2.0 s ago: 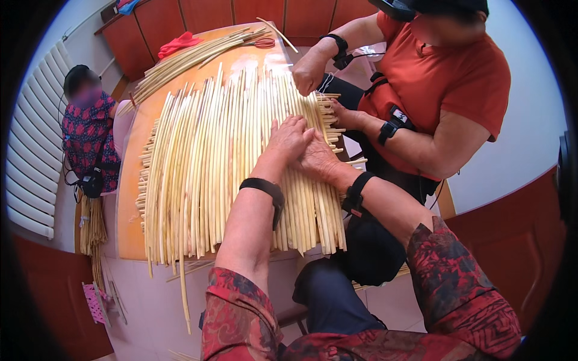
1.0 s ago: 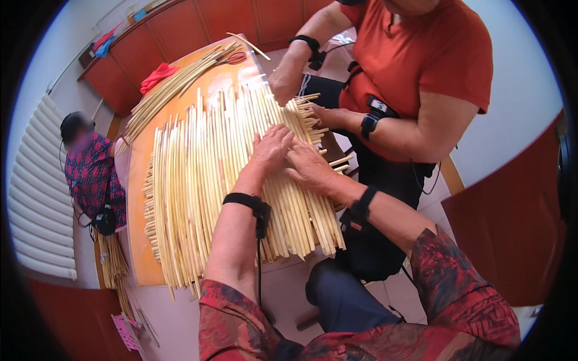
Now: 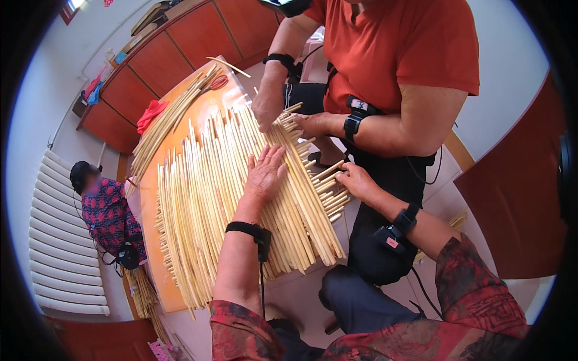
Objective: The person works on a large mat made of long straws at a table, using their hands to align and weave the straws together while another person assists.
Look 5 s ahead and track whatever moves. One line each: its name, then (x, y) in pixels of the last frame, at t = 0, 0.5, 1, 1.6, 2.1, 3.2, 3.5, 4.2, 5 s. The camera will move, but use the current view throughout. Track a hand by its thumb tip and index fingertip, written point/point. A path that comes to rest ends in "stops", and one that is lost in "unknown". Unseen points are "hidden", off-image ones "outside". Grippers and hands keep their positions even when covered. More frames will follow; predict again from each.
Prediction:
left hand: (284, 165)/(281, 148) (284, 167)/(282, 147) (278, 154)/(268, 134) (200, 186)/(199, 178) (168, 253)/(166, 259) (179, 273)/(174, 273) (178, 275)/(174, 275) (219, 221)/(213, 205) (274, 166)/(274, 154)
right hand: (336, 173)/(337, 170) (278, 177)/(277, 156) (266, 172)/(269, 146) (271, 186)/(271, 161) (270, 190)/(270, 163) (267, 187)/(266, 161) unknown

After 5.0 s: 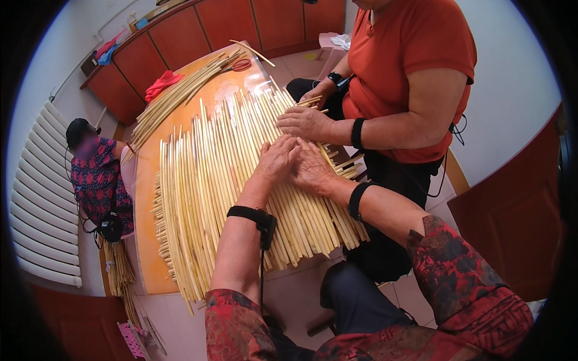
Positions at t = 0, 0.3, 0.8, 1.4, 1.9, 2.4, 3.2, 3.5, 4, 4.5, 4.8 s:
right hand: (282, 173)/(282, 147) (282, 173)/(281, 145) (290, 166)/(289, 146) (304, 164)/(296, 154) (298, 177)/(296, 150) (294, 183)/(298, 154) stops

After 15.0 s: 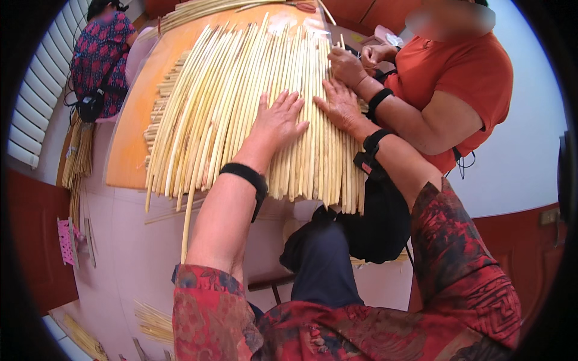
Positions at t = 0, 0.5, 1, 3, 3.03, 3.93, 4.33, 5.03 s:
left hand: (305, 123)/(299, 99) (305, 124)/(299, 100) (306, 125)/(299, 101) (192, 118)/(192, 95) (190, 119)/(191, 96) (186, 115)/(189, 97) (235, 125)/(240, 102) (234, 128)/(238, 105)

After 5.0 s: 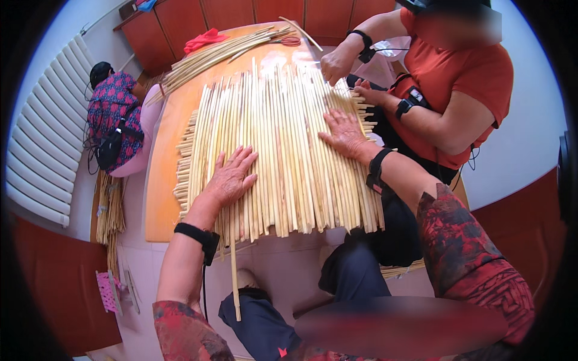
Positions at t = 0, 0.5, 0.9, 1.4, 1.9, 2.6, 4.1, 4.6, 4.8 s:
left hand: (254, 176)/(252, 154) (316, 170)/(311, 146) unknown

